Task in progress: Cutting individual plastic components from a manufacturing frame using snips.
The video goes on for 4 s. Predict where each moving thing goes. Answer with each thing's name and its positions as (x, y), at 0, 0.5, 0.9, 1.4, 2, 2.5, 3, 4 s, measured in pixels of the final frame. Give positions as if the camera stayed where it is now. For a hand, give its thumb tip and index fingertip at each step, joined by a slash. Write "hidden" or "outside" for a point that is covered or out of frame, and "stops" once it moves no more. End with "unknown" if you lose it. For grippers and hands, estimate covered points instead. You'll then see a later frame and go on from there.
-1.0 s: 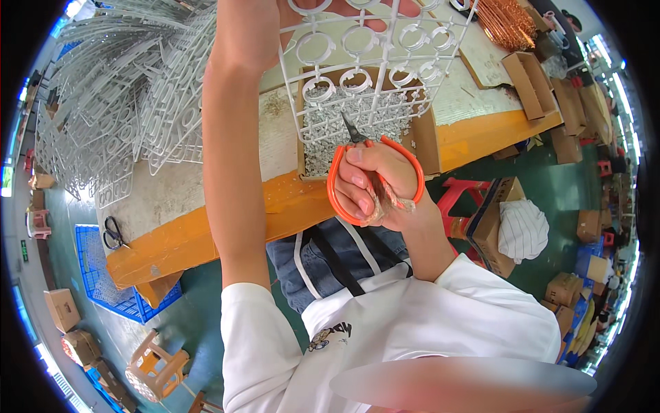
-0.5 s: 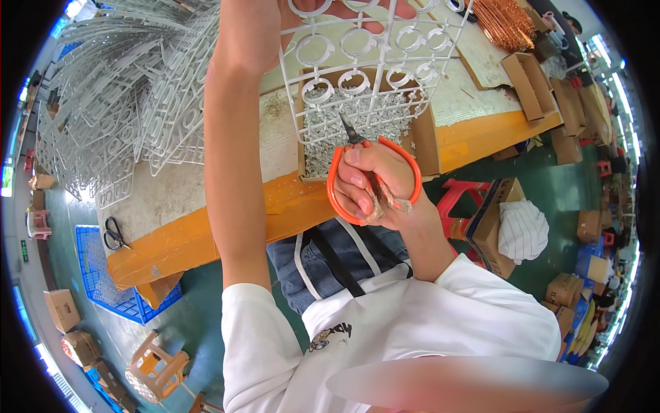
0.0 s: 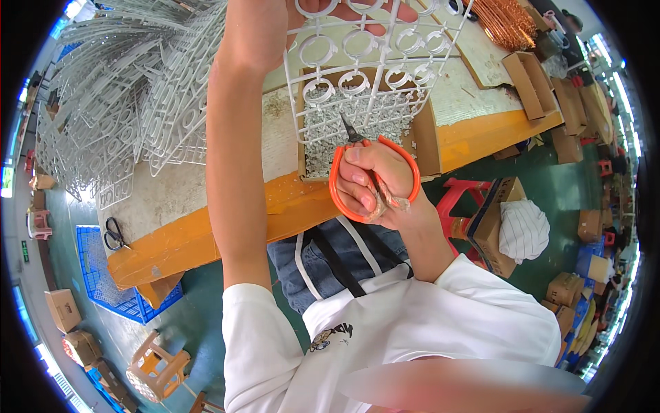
white plastic sprue frame with rings: (369, 57) (366, 59) (349, 52) (341, 21) (327, 60) (328, 67) (333, 72) (315, 72)
orange-handled snips: (369, 168) (368, 172) (358, 172) (362, 189) (381, 172) (391, 156) stops
right hand: (353, 152)/(368, 184) (352, 155)/(362, 187) (344, 155)/(358, 190) (364, 167)/(362, 191) (389, 137)/(382, 185) (388, 125)/(398, 167) (378, 137)/(394, 168) (390, 123)/(396, 165)

